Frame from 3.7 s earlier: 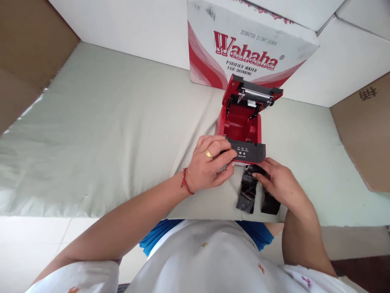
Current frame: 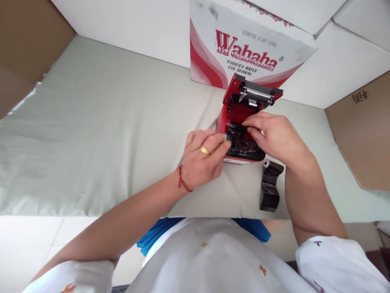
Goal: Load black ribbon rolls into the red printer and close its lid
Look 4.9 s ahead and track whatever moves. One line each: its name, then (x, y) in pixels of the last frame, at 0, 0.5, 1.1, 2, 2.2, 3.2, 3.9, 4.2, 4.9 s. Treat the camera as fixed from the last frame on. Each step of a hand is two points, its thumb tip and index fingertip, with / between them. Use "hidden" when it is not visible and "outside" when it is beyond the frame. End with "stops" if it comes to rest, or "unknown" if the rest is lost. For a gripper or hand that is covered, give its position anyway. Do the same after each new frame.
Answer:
red printer's black hinged lid: (252, 93) (252, 93) (252, 93) (252, 93) (252, 93) (252, 93) (242, 117) (243, 116) (252, 93)
black ribbon roll with white core: (273, 167) (273, 167) (273, 167) (272, 151) (295, 137) (238, 122) hidden hidden hidden
black ribbon roll with white core: (238, 130) (263, 118) (252, 167) stops
left hand: (221, 151)/(233, 146) (237, 160)/(238, 158) (233, 159)/(237, 156) (234, 158)/(237, 155) (235, 159)/(237, 155) (240, 166)/(250, 163) (239, 163)/(246, 161) (238, 164)/(248, 162) (205, 133)/(222, 141)
right hand: (252, 127)/(239, 125) (263, 130)/(263, 115) (274, 162)/(270, 156) (267, 156)/(260, 148) (292, 146)/(290, 132) (237, 123)/(230, 116) (264, 139)/(240, 134) (258, 141)/(240, 134) (257, 157)/(237, 154)

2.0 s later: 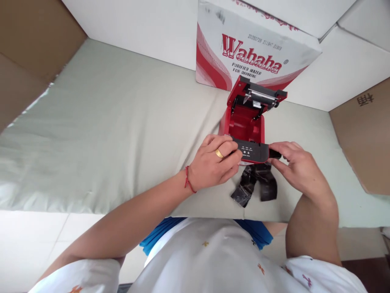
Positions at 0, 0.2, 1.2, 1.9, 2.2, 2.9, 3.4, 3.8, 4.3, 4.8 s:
red printer's black hinged lid: (257, 94) (257, 94) (257, 94) (247, 119) (247, 118) (257, 96) stops
black ribbon roll with white core: (275, 153) (300, 140) (243, 124) hidden hidden hidden (243, 129) (243, 128) (302, 138) (275, 171)
left hand: (239, 160)/(241, 157) (239, 160)/(241, 157) (244, 168)/(254, 165) (243, 165)/(251, 162) (243, 165)/(252, 164) (210, 134)/(227, 143) (211, 141)/(224, 146) (232, 163)/(241, 157) (236, 161)/(240, 156) (235, 160)/(240, 154)
right hand: (270, 158)/(264, 150) (296, 148)/(294, 134) (242, 125)/(235, 118) (268, 141)/(245, 136) (262, 144)/(244, 136) (261, 159)/(242, 155) (266, 149)/(245, 151) (245, 131)/(241, 126) (298, 148)/(302, 136) (268, 167)/(264, 162)

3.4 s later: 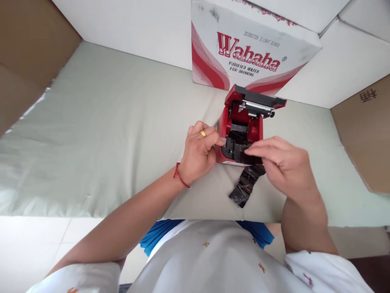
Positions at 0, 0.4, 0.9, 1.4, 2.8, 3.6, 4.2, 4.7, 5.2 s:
red printer's black hinged lid: (254, 101) (254, 101) (254, 101) (254, 101) (254, 101) (245, 119) (253, 95) stops
black ribbon roll with white core: (239, 130) (241, 128) (299, 137) (274, 171) (267, 164) stops
black ribbon roll with white core: (256, 171) (256, 171) (256, 171) (256, 171) (239, 121) hidden hidden (239, 132) (238, 129)
left hand: (208, 143)/(220, 147) (229, 164)/(238, 159) (233, 162)/(236, 157) (232, 161)/(237, 155) (237, 167)/(250, 161) (237, 165)/(252, 162) (211, 144)/(230, 142) (210, 138)/(221, 145) (227, 162)/(238, 154)
right hand: (263, 150)/(242, 153) (242, 131)/(238, 126) (296, 148)/(300, 135) (266, 167)/(262, 162) (240, 126)/(236, 120) (252, 142)/(244, 136) (249, 162)/(238, 154) (252, 157)/(242, 156) (240, 131)/(238, 128)

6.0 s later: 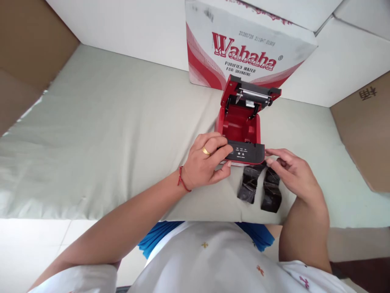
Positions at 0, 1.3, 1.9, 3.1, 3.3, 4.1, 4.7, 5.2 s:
red printer's black hinged lid: (250, 94) (250, 94) (250, 94) (241, 118) (241, 118) (252, 93) stops
black ribbon roll with white core: (273, 164) (281, 154) (240, 120) hidden hidden hidden (235, 129) (238, 128)
left hand: (228, 161)/(235, 151) (229, 161)/(235, 150) (232, 165)/(244, 157) (234, 163)/(239, 160) (233, 164)/(239, 161) (208, 135)/(218, 143) (215, 151)/(229, 145) (233, 162)/(237, 154)
right hand: (267, 159)/(263, 153) (280, 162)/(277, 149) (241, 126)/(237, 115) (262, 142)/(242, 133) (262, 146)/(241, 135) (254, 159)/(233, 157) (249, 124)/(240, 121) (243, 130)/(241, 125)

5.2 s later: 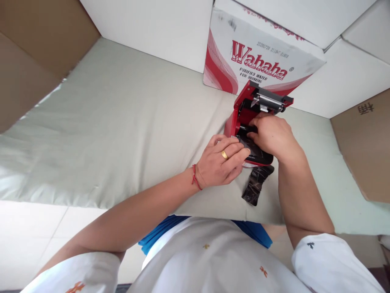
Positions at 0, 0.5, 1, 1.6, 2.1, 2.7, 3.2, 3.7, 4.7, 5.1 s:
red printer's black hinged lid: (263, 98) (263, 98) (263, 98) (263, 98) (263, 98) (263, 98) (263, 98) (263, 99) (253, 124) (265, 99)
black ribbon roll with white core: (247, 130) (249, 130) (296, 132) (283, 170) (277, 169) stops
black ribbon roll with white core: (264, 170) (264, 170) (264, 170) (264, 170) (265, 175) (252, 126) (249, 126) (247, 133) stops
left hand: (244, 162)/(250, 154) (242, 163)/(251, 157) (241, 162)/(248, 154) (242, 162)/(247, 157) (242, 162)/(247, 156) (243, 162)/(254, 157) (247, 164)/(259, 156) (250, 168)/(260, 161) (243, 169)/(258, 159) (231, 151)/(246, 145)
right hand: (251, 132)/(249, 128) (250, 133)/(247, 126) (296, 140)/(293, 128) (283, 170)/(280, 163) (268, 182)/(262, 172) (253, 133)/(250, 121) (252, 131)/(249, 120) (287, 97)/(284, 81) (272, 143)/(254, 140) (266, 166)/(250, 159)

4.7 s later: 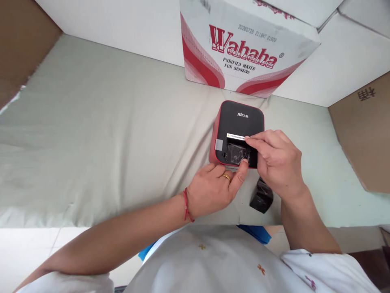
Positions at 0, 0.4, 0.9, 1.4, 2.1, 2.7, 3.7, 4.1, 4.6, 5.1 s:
red printer's black hinged lid: (241, 121) (252, 92) (252, 92) (252, 92) (252, 92) (252, 92) (252, 92) (252, 92) (252, 92) (242, 115)
black ribbon roll with white core: (264, 190) (264, 190) (264, 190) (264, 190) (264, 190) (264, 190) (262, 140) (240, 122) (232, 132) hidden
black ribbon roll with white core: (236, 133) (236, 133) (236, 133) (236, 133) (264, 127) (242, 186) stops
left hand: (232, 173)/(247, 162) (215, 156)/(230, 148) (216, 146)/(219, 149) (216, 155)/(226, 147) (232, 166)/(233, 164) (231, 166)/(235, 162) (229, 166)/(244, 156) (238, 178)/(250, 175) (237, 172)/(245, 169) (236, 173)/(245, 169)
right hand: (262, 143)/(243, 140) (256, 170)/(235, 165) (255, 166)/(236, 166) (256, 128)/(243, 125) (267, 138)/(264, 119) (273, 153)/(270, 145) (264, 149)/(254, 136) (242, 127)/(238, 120) (243, 122)/(234, 119) (267, 133)/(252, 121)

